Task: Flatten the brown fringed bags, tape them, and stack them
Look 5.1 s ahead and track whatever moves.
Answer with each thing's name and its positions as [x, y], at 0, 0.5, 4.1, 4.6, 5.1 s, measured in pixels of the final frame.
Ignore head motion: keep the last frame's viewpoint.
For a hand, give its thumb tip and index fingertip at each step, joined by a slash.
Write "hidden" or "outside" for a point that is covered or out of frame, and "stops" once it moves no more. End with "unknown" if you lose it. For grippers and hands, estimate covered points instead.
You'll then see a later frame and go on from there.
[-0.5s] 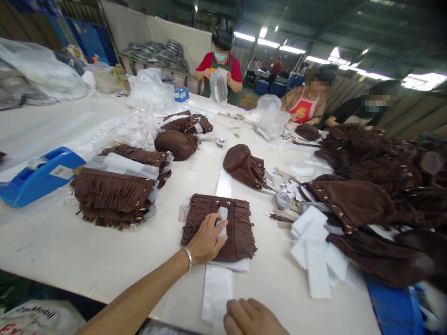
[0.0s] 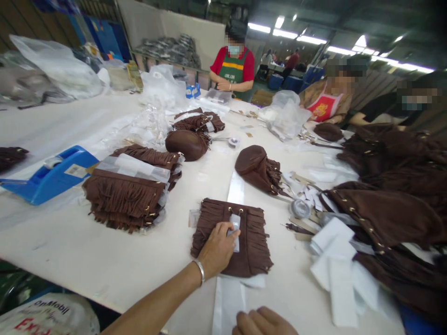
flattened brown fringed bag: [232, 238] [231, 237] hidden hidden [232, 228]

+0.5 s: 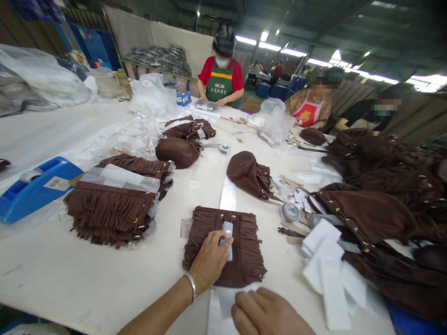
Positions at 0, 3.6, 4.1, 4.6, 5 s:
flattened brown fringed bag: [223, 246] hidden hidden [225, 236] [225, 242]

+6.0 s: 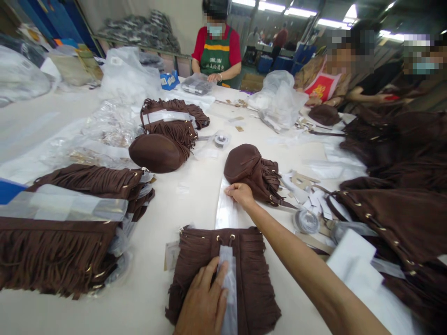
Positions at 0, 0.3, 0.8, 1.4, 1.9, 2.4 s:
flattened brown fringed bag: [223, 279] [222, 286] [216, 298] [221, 292] stops
translucent white wrapping strip: [228, 274] [227, 288] [224, 294] [224, 289] stops
left hand: [223, 292]/[227, 265] [223, 293]/[227, 266] [222, 300]/[230, 281] [213, 292]/[228, 279] [210, 289]/[228, 277] [211, 287]/[227, 277]
right hand: [226, 192]/[226, 192] [224, 194]/[226, 195] [227, 291]/[223, 291] [224, 301]/[222, 299] [225, 304]/[222, 301] [227, 305]/[222, 304]

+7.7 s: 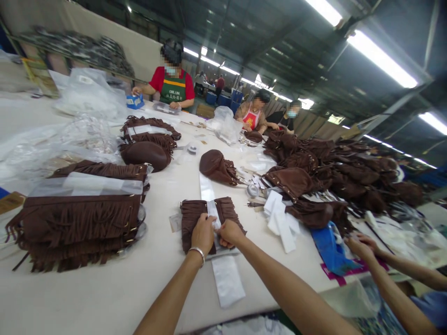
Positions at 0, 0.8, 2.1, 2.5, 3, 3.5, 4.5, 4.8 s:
flattened brown fringed bag: [211, 225] [215, 225] [217, 222] [223, 223] [213, 219] [207, 203] [93, 197] [93, 194]
translucent white wrapping strip: [214, 221] [219, 224] [218, 222] [222, 224] [217, 218] [210, 208] [90, 175] [91, 174]
left hand: [212, 227]/[218, 218] [214, 225]/[217, 213] [211, 208]/[208, 198] [212, 224]/[210, 218] unknown

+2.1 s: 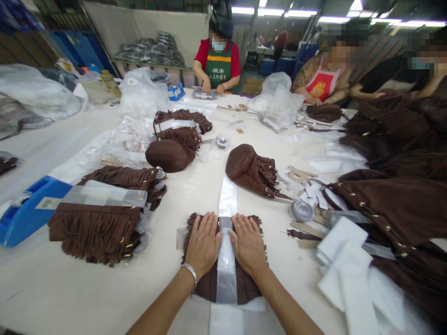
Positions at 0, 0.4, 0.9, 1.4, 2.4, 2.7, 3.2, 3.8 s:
flattened brown fringed bag: [225, 258] [226, 271] [220, 252] [189, 255] [92, 211] [90, 210] [98, 206] [107, 204]
translucent white wrapping strip: [226, 259] [225, 271] [225, 252] [191, 263] [90, 189] [88, 190] [94, 187] [102, 185]
left hand: [221, 234]/[219, 218] [200, 279]/[204, 262] unknown
right hand: [231, 232]/[232, 218] [230, 231]/[230, 219] [209, 227]/[222, 230] [205, 207]/[207, 213] [125, 178]/[140, 182] [123, 178]/[144, 185] [125, 179]/[151, 186] [129, 179]/[155, 185]

